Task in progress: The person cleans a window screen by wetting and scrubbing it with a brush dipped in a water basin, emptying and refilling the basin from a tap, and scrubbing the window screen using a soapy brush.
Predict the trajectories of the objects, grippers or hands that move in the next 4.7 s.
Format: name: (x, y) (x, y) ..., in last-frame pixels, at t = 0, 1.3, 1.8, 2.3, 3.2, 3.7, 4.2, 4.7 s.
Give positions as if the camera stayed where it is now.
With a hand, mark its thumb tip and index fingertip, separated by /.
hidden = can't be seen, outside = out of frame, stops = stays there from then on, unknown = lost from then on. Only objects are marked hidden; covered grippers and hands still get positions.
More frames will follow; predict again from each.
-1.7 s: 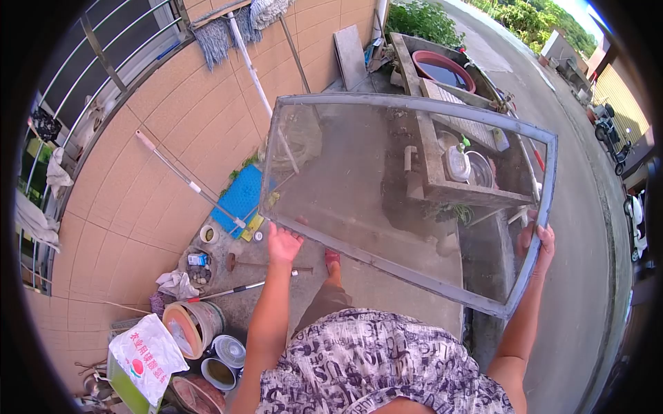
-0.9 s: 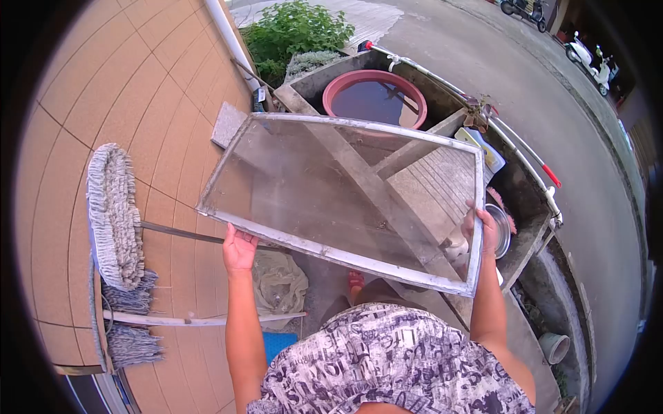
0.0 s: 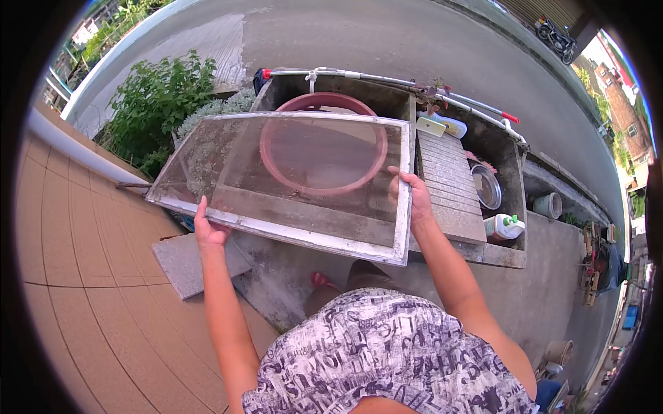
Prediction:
metal-framed window screen: (288, 176) (264, 142) (260, 148) (256, 138) (256, 144) stops
white scrub brush with green bristles: (431, 127) (431, 127) (425, 121) (338, 146) (287, 132) (303, 130) (313, 130) (329, 142)
left hand: (205, 196)/(216, 193) (224, 152)/(227, 157) (222, 166)/(222, 171) (229, 156)/(227, 158) (229, 161)/(227, 164) (227, 159)/(227, 162) (228, 156)/(229, 160) (225, 161)/(226, 164)
right hand: (404, 173)/(390, 169) (433, 135)/(432, 128) (428, 129)/(430, 126) (337, 157)/(345, 140) (284, 138)/(287, 129) (296, 134)/(303, 130) (308, 134)/(313, 133) (325, 145)/(332, 146)

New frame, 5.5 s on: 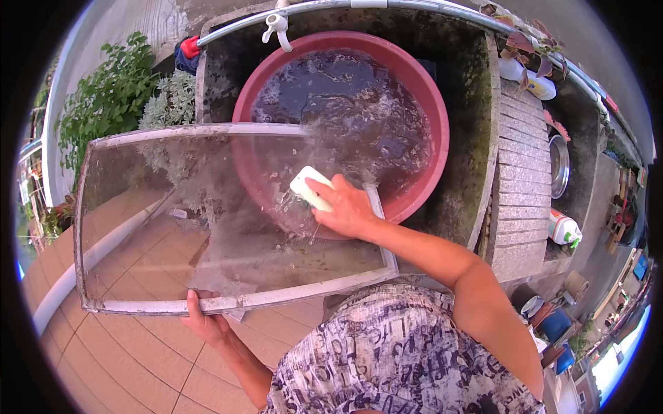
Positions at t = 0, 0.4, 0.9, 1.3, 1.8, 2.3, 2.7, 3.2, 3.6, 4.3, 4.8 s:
metal-framed window screen: (228, 215) (231, 217) (238, 214) (236, 216) (231, 214) (230, 212) (235, 216) (232, 208) (236, 211) (203, 209) (216, 216)
white scrub brush with green bristles: (314, 189) (311, 201) (289, 182) (331, 129) (313, 114) (333, 115) (343, 118) (355, 130) (384, 167) (335, 103) (265, 225)
left hand: (190, 292)/(196, 296) (188, 292)/(201, 295) (186, 293)/(203, 299) (187, 295)/(204, 302) (190, 295)/(208, 300) (193, 295)/(211, 301) (193, 294)/(208, 298) (192, 287)/(206, 289) (193, 289)/(203, 289) (157, 348)/(166, 337) (190, 340)/(202, 325)
right hand: (316, 212)/(310, 180) (322, 209)/(319, 175) (290, 207)/(289, 174) (330, 148)/(335, 134) (303, 123)/(316, 120) (321, 123)/(331, 115) (346, 134)/(344, 110) (360, 145)/(362, 118) (378, 177)/(381, 150) (333, 113)/(335, 88) (272, 248)/(266, 209)

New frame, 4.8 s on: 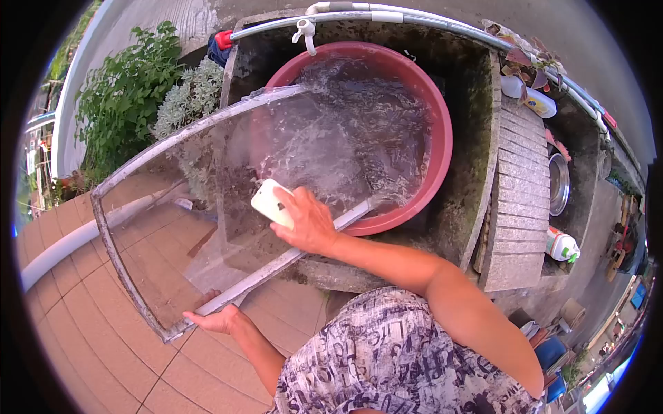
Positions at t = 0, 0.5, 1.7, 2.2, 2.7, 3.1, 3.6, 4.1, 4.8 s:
metal-framed window screen: (228, 197) (227, 200) (222, 195) (228, 184) (227, 182) (226, 185) (223, 187) (216, 186) (208, 180)
white scrub brush with green bristles: (276, 204) (363, 141) (330, 202) (325, 208) (282, 221) (363, 130) (333, 108) (303, 210) (341, 199)
left hand: (182, 312)/(197, 300) (179, 313)/(196, 297) (156, 306)/(168, 294) (152, 288)/(163, 280) (150, 287)/(163, 280) (153, 286)/(166, 278) (152, 291)/(167, 282) (155, 290)/(170, 281) (147, 278)/(153, 263)
right hand: (279, 227)/(279, 190) (353, 152)/(369, 139) (323, 223)/(339, 192) (319, 231)/(334, 195) (282, 247)/(289, 207) (352, 142)/(372, 130) (329, 120)/(344, 100) (315, 231)/(297, 197) (353, 209)/(326, 196)

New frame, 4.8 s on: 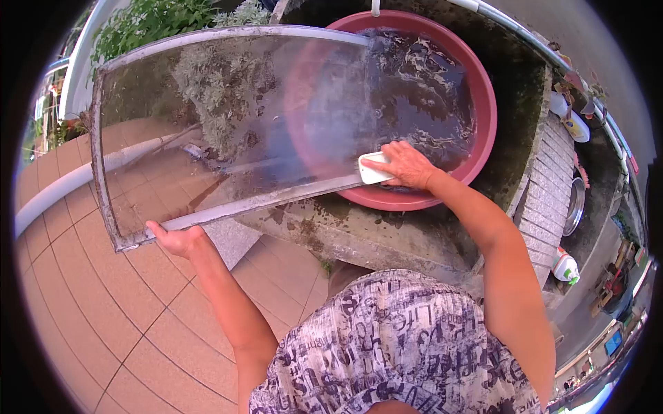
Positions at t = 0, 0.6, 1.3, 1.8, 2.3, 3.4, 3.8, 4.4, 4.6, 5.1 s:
metal-framed window screen: (233, 122) (237, 121) (248, 122) (243, 124) (240, 124) (245, 129) (238, 126) (241, 127) stops
white scrub brush with green bristles: (377, 168) (272, 204) (225, 219) (428, 138) (345, 196) (430, 126) (256, 41) (270, 58) (235, 131) (362, 80)
left hand: (146, 224)/(154, 208) (149, 220)/(158, 205) (149, 218)/(161, 201) (116, 213)/(133, 205) (119, 220)/(129, 212) (123, 217)/(132, 210) (123, 219)/(135, 216) (130, 216)/(141, 210) (127, 216)/(141, 212) (135, 215)/(145, 206)
right hand: (386, 181)/(362, 161) (286, 223)/(260, 196) (239, 241)/(211, 212) (436, 152)/(424, 140) (356, 214)/(334, 191) (422, 122)/(430, 113) (249, 61)/(263, 31) (259, 78)/(276, 46) (240, 155)/(228, 117) (349, 96)/(373, 71)

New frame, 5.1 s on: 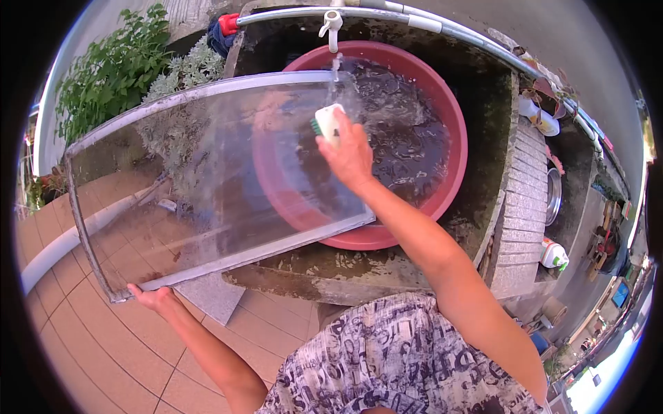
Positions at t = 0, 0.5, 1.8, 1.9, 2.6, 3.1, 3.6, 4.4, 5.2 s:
metal-framed window screen: (218, 176) (226, 175) hidden outside (291, 343) (218, 254) (181, 329) (167, 220) (191, 207)
white scrub brush with green bristles: (329, 124) (376, 125) (492, 223) (517, 237) (597, 197) (546, 137) (550, 107) (463, 131) (270, 196)
right hand: (319, 143)/(339, 112) (370, 119)/(379, 109) (496, 230)/(500, 183) (522, 247)/(529, 194) (617, 206)/(609, 134) (569, 136)/(547, 94) (576, 103)/(551, 67) (463, 117)/(462, 110) (269, 232)/(270, 174)

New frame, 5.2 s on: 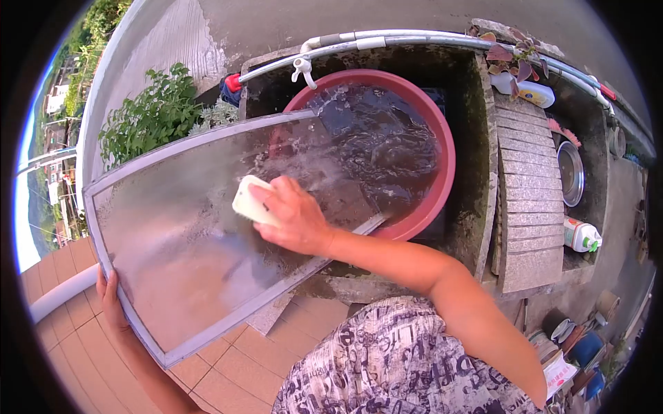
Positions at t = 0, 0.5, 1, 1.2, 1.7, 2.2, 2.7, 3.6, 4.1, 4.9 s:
metal-framed window screen: (223, 223) (215, 223) (216, 223) (218, 222) (220, 221) (211, 222) (209, 216) (203, 221) (206, 220) (210, 213)
white scrub brush with green bristles: (258, 202) (358, 153) (404, 167) (403, 166) (401, 167) (298, 161) (318, 131) (243, 118) (331, 125) (345, 112)
right hand: (261, 226)/(255, 187) (361, 163)/(365, 144) (399, 178)/(410, 161) (398, 179)/(407, 171) (398, 181)/(408, 167) (295, 180)/(299, 150) (314, 144)/(318, 123) (242, 133)/(244, 109) (327, 136)/(338, 123) (343, 119)/(354, 118)

